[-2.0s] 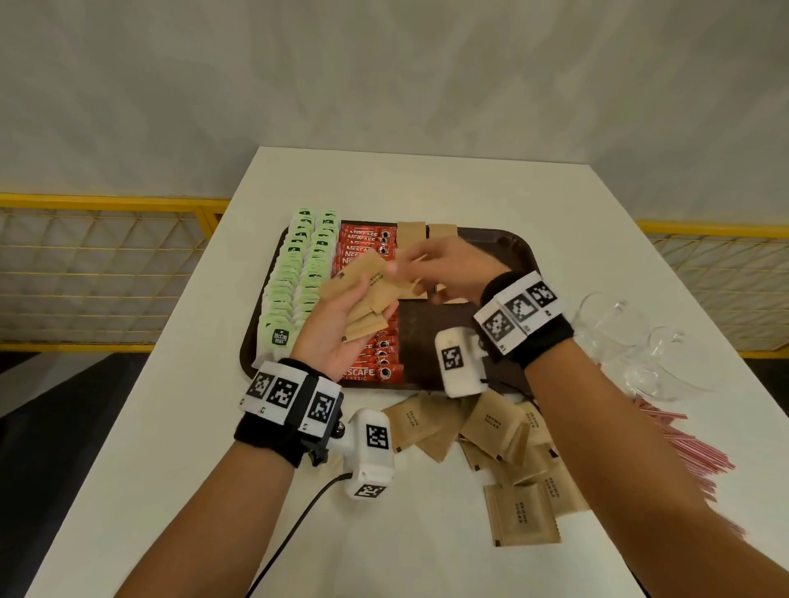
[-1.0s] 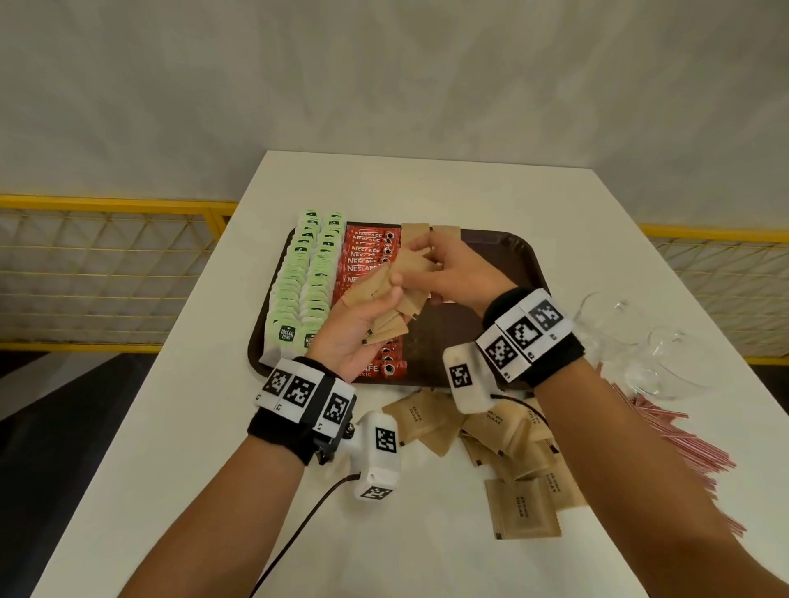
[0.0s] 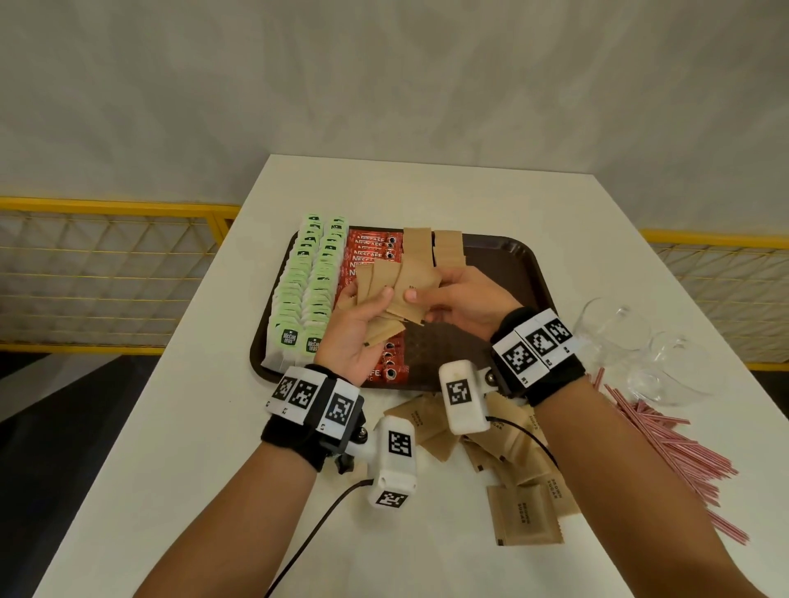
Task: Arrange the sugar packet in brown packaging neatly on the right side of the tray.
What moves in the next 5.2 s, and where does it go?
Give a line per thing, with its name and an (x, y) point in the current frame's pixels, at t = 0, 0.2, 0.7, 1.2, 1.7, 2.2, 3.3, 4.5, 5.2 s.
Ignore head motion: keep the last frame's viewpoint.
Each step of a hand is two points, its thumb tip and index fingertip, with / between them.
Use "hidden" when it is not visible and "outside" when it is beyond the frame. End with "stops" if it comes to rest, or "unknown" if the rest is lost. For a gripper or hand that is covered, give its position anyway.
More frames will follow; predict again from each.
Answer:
small stack of brown sugar packets: (380, 302) (372, 308) (348, 310) (351, 311) (370, 311) (379, 306) (435, 291) (458, 305) (453, 306)
brown sugar packet: (415, 286) (429, 277) (428, 287) (452, 270) (456, 295) (458, 301) hidden hidden hidden
left hand: (393, 290)/(391, 262) (379, 283)/(385, 270) (348, 285)/(357, 277) (349, 285)/(360, 278) (369, 288)/(381, 284) (375, 281)/(385, 277) (457, 345)/(454, 326) (484, 401)/(483, 370) (482, 396)/(480, 364)
right hand: (407, 299)/(402, 288) (425, 281)/(421, 272) (425, 291)/(440, 281) (450, 278)/(461, 263) (454, 307)/(468, 298) (419, 260)/(425, 271) (436, 294)/(442, 291) (466, 306)/(471, 297) (449, 292)/(451, 294)

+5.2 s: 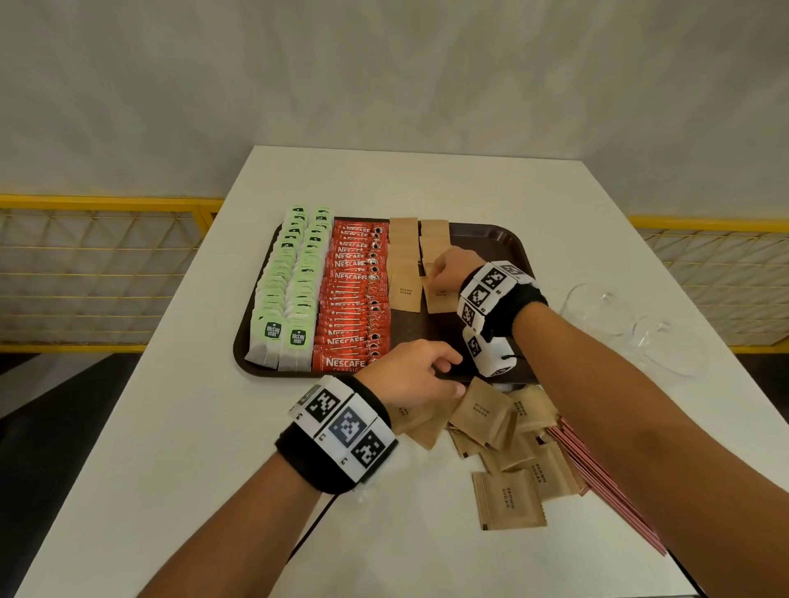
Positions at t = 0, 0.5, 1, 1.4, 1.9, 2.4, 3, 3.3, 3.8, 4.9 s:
handful of brown sugar packets: (423, 423) (423, 423) (423, 423) (432, 420) (461, 427) (394, 429) (411, 437) (371, 424) (335, 389) (335, 369)
pile of brown sugar packets: (508, 446) (508, 446) (508, 446) (508, 446) (495, 497) (495, 502) stops
brown sugar packet: hidden hidden hidden hidden hidden hidden (418, 359) (418, 359) (411, 361) (438, 325)
left hand: (466, 385)/(465, 353) (465, 378)/(463, 347) (450, 386)/(457, 358) (428, 445)/(427, 405) (433, 430)/(421, 400) (390, 399)/(370, 406) (419, 407)/(422, 379) (391, 378)/(411, 371) (355, 365)/(364, 347) (361, 350)/(367, 328)
right hand: (435, 282)/(437, 283) (435, 284)/(430, 283) (431, 268)/(428, 266) (457, 384)/(461, 364) (449, 449)/(474, 400) (478, 404)/(487, 399) (420, 421)/(427, 405) (360, 449)/(365, 406) (397, 334)/(388, 332) (419, 339)/(437, 341)

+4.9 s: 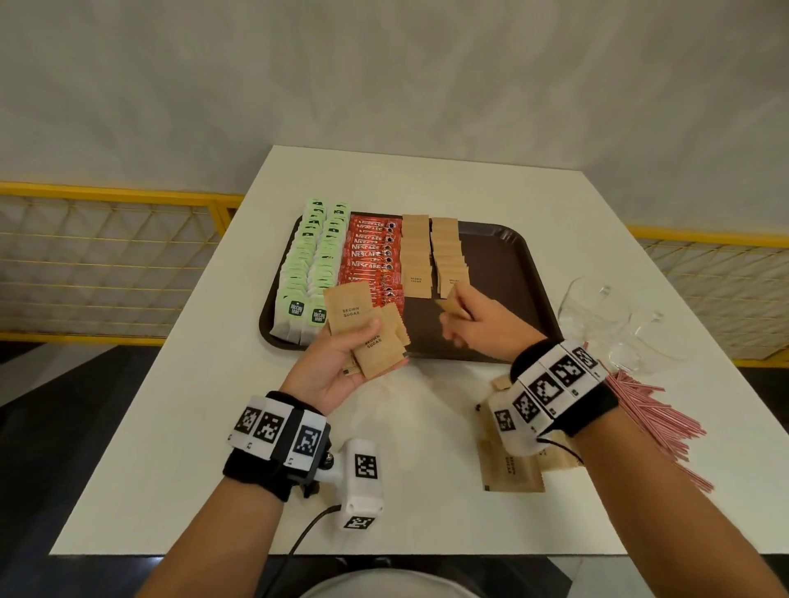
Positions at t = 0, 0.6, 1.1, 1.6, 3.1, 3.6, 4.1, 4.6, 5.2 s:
handful of brown sugar packets: (366, 328) (371, 311) (355, 288) (325, 289) (364, 288) (384, 298) (360, 287) (369, 282) (350, 296)
brown sugar packet: (452, 303) (456, 275) (456, 275) hidden hidden hidden hidden hidden hidden
brown sugar packet: hidden (402, 325) (416, 317) (439, 290) (451, 294) (452, 303) stops
brown sugar packet: hidden hidden hidden hidden hidden (399, 250) (413, 267) (413, 266) (430, 277)
left hand: (382, 322)/(387, 304) (382, 303)/(385, 280) (364, 279)/(366, 262) (327, 278)/(323, 262) (336, 267)/(359, 261) (390, 293)/(386, 255) (386, 285)/(367, 260) (389, 276)/(378, 256) (362, 281)/(350, 269)
right hand: (434, 317)/(451, 317) (389, 321)/(408, 304) (405, 317)/(407, 307) (430, 285)/(450, 282) (470, 266)/(471, 262) (397, 262)/(411, 259) (414, 278)/(427, 269) (417, 267)/(426, 269) (440, 272)/(446, 266)

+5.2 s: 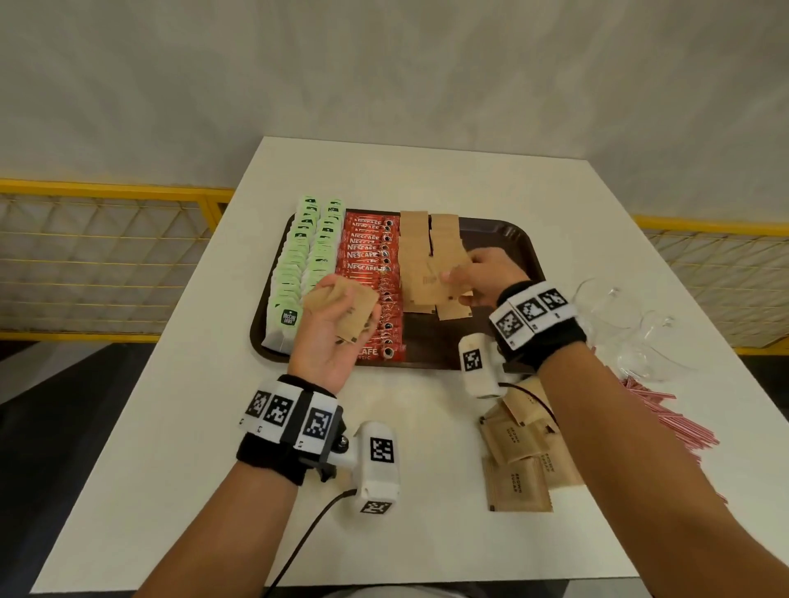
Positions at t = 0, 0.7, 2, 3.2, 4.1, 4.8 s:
handful of brown sugar packets: (345, 307) (336, 308) (382, 303) (367, 334) (380, 329) (408, 316)
brown sugar packet: (430, 281) (453, 278) (460, 316) hidden hidden hidden
brown sugar packet: hidden hidden (422, 268) (430, 303) (462, 316) (468, 336)
left hand: (358, 290)/(344, 279) (348, 292)/(335, 279) (383, 279)/(389, 260) (379, 308)/(381, 299) (370, 275)/(403, 293) (415, 282)/(419, 278)
right hand: (441, 277)/(447, 269) (450, 278)/(452, 276) (422, 266)/(416, 262) (424, 304)/(436, 295) (464, 319)/(475, 305) (415, 316)/(421, 304)

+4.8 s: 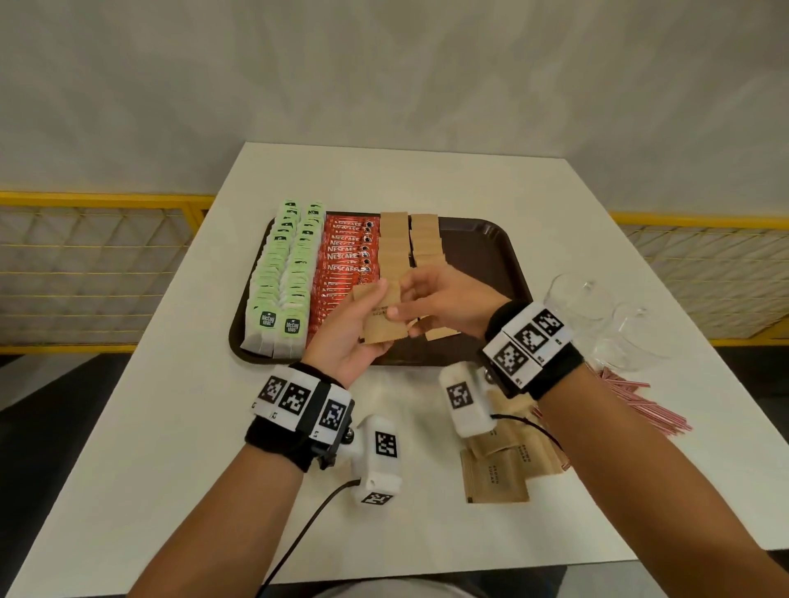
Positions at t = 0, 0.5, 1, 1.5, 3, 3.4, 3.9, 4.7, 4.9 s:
handful of brown sugar packets: (381, 313) (399, 315) (400, 325) stops
pile of brown sugar packets: (508, 453) (508, 453) (508, 453) (513, 455) (439, 450) (448, 450) (446, 446) (445, 464) (436, 452)
left hand: (388, 280)/(394, 276) (421, 358)/(423, 333) (431, 373)/(435, 346) (525, 476)/(502, 372) (404, 472)/(412, 398) (412, 492)/(424, 408) (419, 465)/(408, 430) (419, 473)/(447, 409) (417, 463)/(423, 414)
right hand: (389, 313)/(395, 301) (405, 317)/(415, 312) (423, 294)/(432, 289) (524, 399)/(502, 397) (463, 399)/(470, 398) (451, 420)/(486, 386) (449, 405)/(459, 398) (452, 469)/(461, 431) (449, 455)/(455, 420)

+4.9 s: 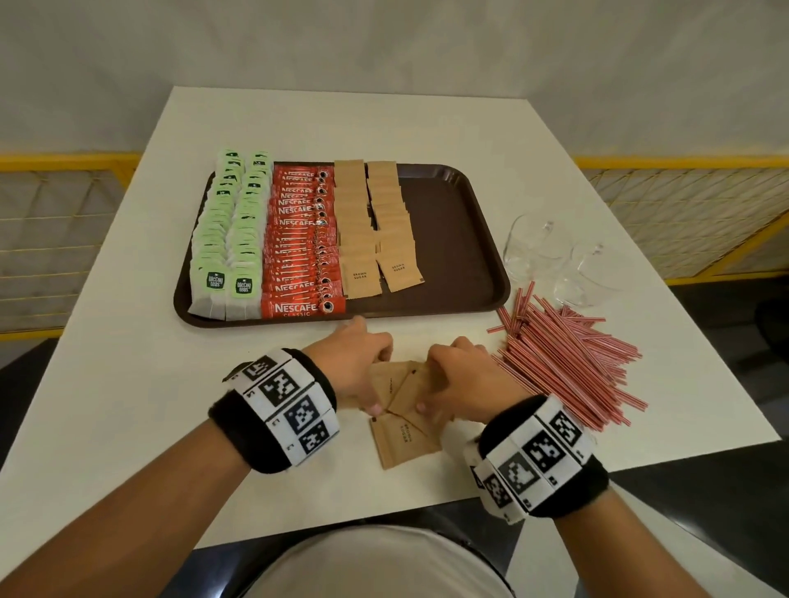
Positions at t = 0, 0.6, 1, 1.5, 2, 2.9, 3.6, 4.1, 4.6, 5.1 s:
pile of brown sugar packets: (402, 397) (379, 350) (367, 305) (333, 294) (252, 275) (285, 248) (285, 240) (256, 246) (268, 253) (299, 254)
brown sugar packet: (403, 440) (403, 440) (403, 440) (403, 440) (362, 408) (306, 264) (321, 254) (397, 249) (404, 271) (398, 266)
left hand: (385, 411)/(389, 364) (385, 341)/(383, 322) (362, 291)/(379, 278) (362, 303)/(378, 280) (277, 263)/(273, 243) (253, 218)/(311, 213) (289, 224)/(312, 214) (280, 239)/(275, 208) (291, 246)/(282, 219) (320, 240)/(316, 222)
right hand: (416, 400)/(421, 367) (394, 369)/(391, 351) (380, 321)/(372, 297) (332, 328)/(324, 282) (371, 432)/(345, 379) (299, 264)/(299, 223) (303, 269)/(323, 231) (406, 244)/(400, 237) (417, 264)/(418, 254) (386, 201)/(387, 196)

